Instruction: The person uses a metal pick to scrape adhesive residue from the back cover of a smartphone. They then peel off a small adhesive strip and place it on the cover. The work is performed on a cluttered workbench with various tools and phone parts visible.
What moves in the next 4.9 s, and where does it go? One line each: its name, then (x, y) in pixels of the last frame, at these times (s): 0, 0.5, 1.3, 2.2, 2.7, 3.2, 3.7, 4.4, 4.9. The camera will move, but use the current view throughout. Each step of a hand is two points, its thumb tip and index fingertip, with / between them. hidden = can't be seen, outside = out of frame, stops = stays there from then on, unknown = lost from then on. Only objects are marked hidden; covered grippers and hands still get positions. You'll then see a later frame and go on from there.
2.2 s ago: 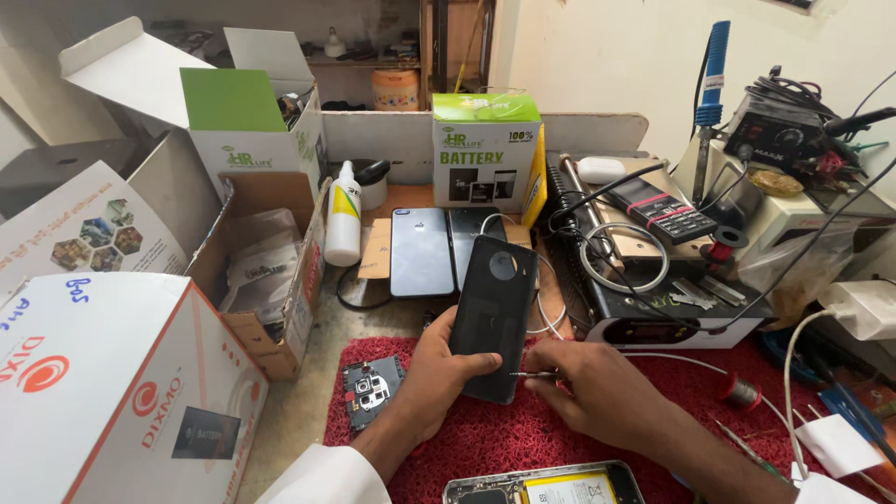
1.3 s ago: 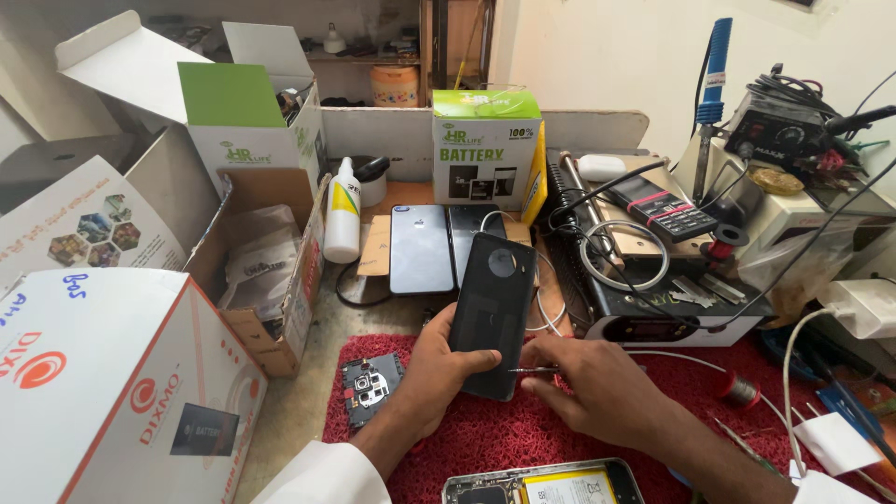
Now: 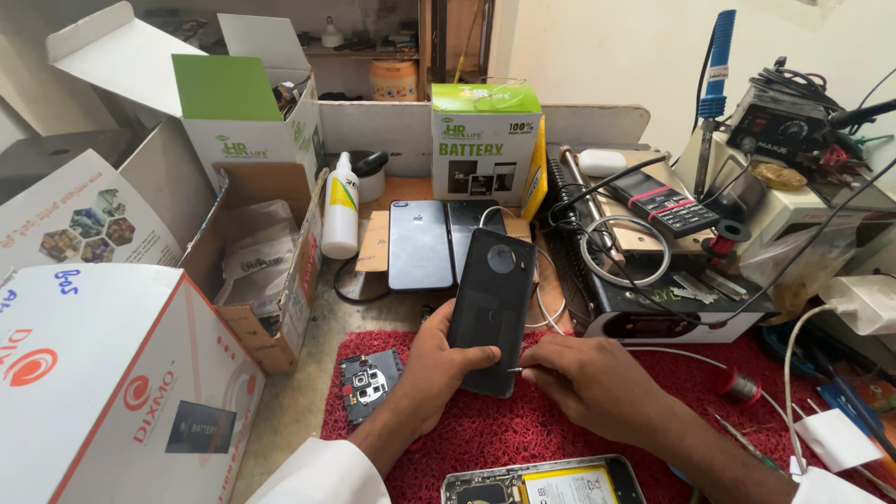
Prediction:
black phone back cover: (490, 312) (490, 313) (492, 317) (481, 317) (480, 313) (462, 306) (487, 317) (480, 311) (477, 310)
left hand: (498, 354)/(493, 310) (497, 355)/(493, 309) (500, 360)/(493, 311) (461, 333)/(472, 312) (458, 337)/(470, 309) (465, 352)/(460, 305) (492, 361)/(480, 312) (490, 352)/(480, 306) (488, 349)/(478, 308)

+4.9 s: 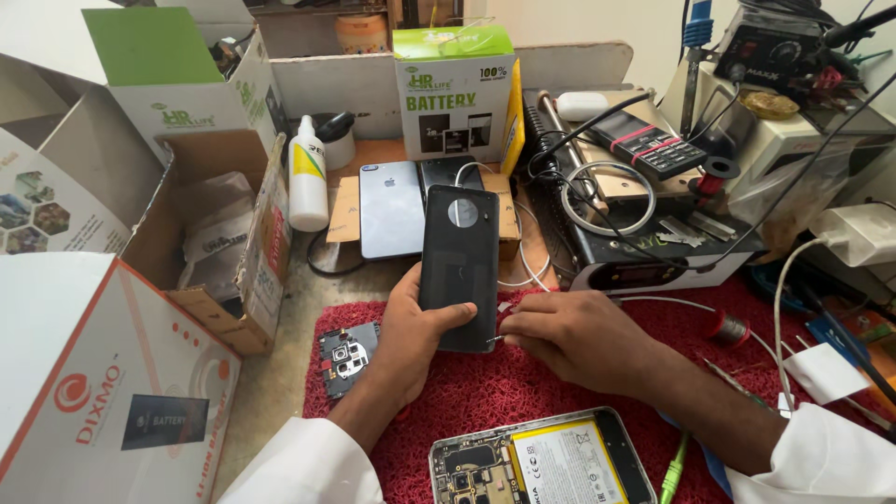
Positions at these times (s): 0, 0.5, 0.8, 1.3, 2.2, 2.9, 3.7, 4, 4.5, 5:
black phone back cover: (459, 269) (460, 268) (455, 266) (469, 277) (495, 345) stops
perforated metal tweezers (pick): (529, 333) (534, 333) (524, 337) (524, 349) (546, 333) (534, 337) (534, 334) (534, 332) (525, 329) (485, 313)
left hand: (473, 309)/(461, 268) (474, 311)/(462, 267) (472, 309)/(459, 267) (475, 316)/(463, 263) (472, 300)/(467, 287) (476, 304)/(480, 298) (470, 293)/(482, 293) (456, 286)/(475, 294) (453, 295)/(466, 293) (461, 298)/(480, 297)
right hand: (511, 346)/(508, 333) (516, 349)/(514, 336) (509, 352)/(508, 336) (511, 361)/(503, 353) (532, 304)/(506, 286) (515, 327)/(495, 315) (519, 323)/(497, 315) (525, 313)/(500, 313) (523, 318)/(500, 314) (509, 320)/(507, 311)

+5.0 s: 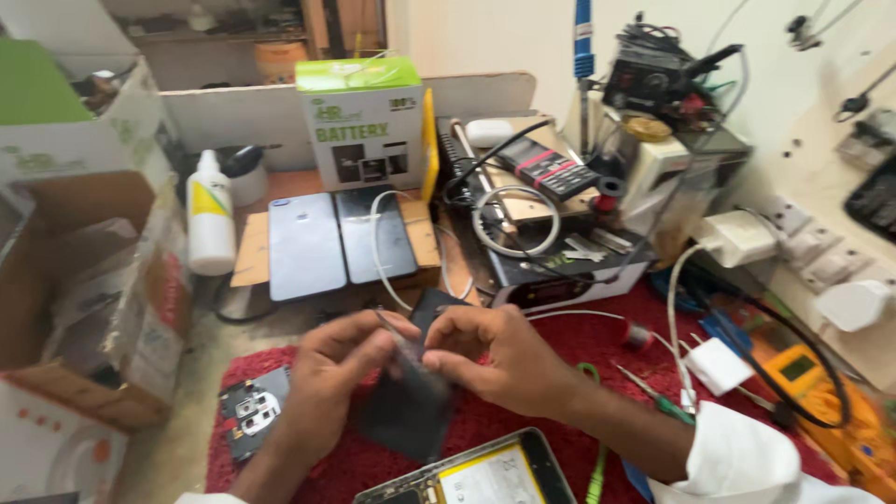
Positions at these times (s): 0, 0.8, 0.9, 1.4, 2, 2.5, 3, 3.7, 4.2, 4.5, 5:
perforated metal tweezers (pick): (407, 350) (360, 335) (362, 332) (366, 348) (370, 348) (370, 339) (370, 337) (393, 333) (431, 352) stops
small silver razor blade strip: hidden (582, 254) (582, 254) (585, 256) (585, 257) (587, 236) (587, 264) (471, 321) (430, 338) stops
left hand: (383, 337)/(403, 333) (356, 306)/(380, 298) (357, 306)/(381, 299) (365, 313)/(388, 308) (370, 311)/(394, 309) (368, 310)/(383, 299) (375, 315)/(389, 304) (410, 333)/(419, 309) (441, 353)/(462, 356) (434, 347)/(453, 373) (432, 344)/(447, 380)
right hand: (431, 356)/(430, 346) (598, 261)/(604, 249) (597, 262)/(604, 251) (596, 263)/(612, 259) (596, 268)/(610, 270) (592, 235)/(601, 231) (598, 288)/(583, 264) (486, 323)/(475, 306) (445, 358)/(445, 343) (444, 360)/(445, 346) (450, 356)/(444, 341)

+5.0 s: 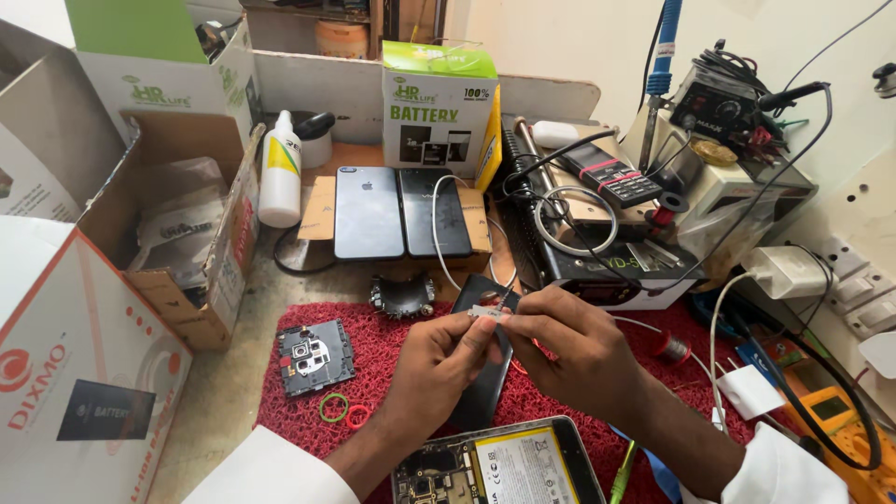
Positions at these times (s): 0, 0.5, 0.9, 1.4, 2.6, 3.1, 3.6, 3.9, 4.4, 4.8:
perforated metal tweezers (pick): (487, 323) (488, 324) (489, 321) (489, 323) hidden hidden (467, 332) (466, 333) (483, 322) (487, 324)
small silver razor blade strip: (489, 314) (487, 317) (487, 316) (488, 315) (491, 312) (492, 310) (513, 291) (500, 307) (493, 313) (492, 317)
left hand: (488, 323)/(497, 359) (493, 329)/(502, 358) (493, 329)/(506, 352) (492, 330)/(508, 336) (496, 330)/(506, 335) (495, 326)/(497, 351) (488, 329)/(491, 339) (468, 334)/(490, 322) (487, 332)/(501, 327) (488, 330)/(501, 346)
right hand: (509, 335)/(508, 319) (508, 336)/(509, 322) (509, 336)/(507, 322) (509, 334)/(510, 321) (510, 331)/(512, 320) (511, 330)/(513, 318) (525, 308)/(531, 300) (515, 324)/(519, 313) (511, 335)/(513, 322) (511, 337)/(511, 324)

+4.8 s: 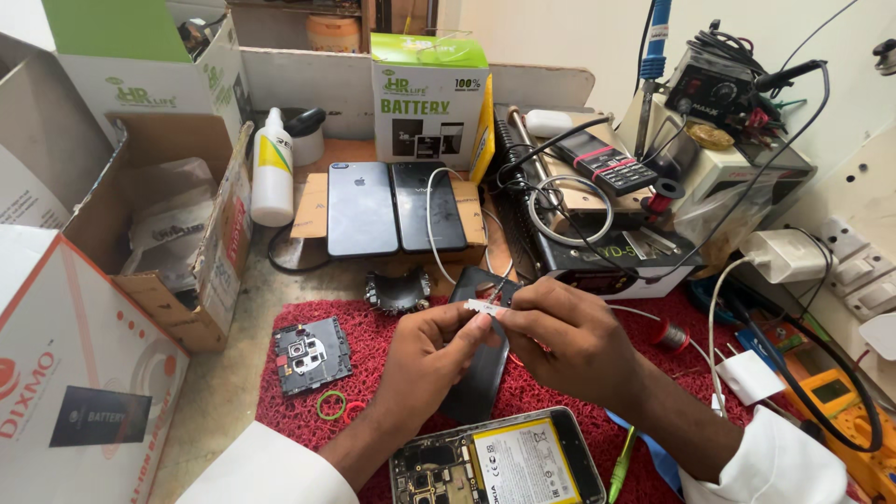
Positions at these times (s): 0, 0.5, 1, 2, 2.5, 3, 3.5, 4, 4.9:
perforated metal tweezers (pick): (482, 315) (482, 312) (479, 315) hidden hidden (454, 319) hidden hidden hidden
small silver razor blade strip: (486, 308) (484, 307) (482, 305) (484, 300) (484, 297) (506, 277) (485, 304) stops
left hand: (483, 321)/(496, 337) (482, 322)/(497, 343) (482, 320)/(495, 336) (483, 318)/(490, 315) (483, 312)/(484, 332) (458, 299)/(476, 324) (475, 320)/(486, 314) (480, 318)/(485, 317) (484, 316)/(484, 329)
right hand: (506, 327)/(505, 315) (505, 326)/(505, 315) (504, 324)/(505, 314) (503, 325)/(503, 312) (506, 322)/(507, 310) (519, 300)/(521, 288) (502, 326)/(503, 313) stops

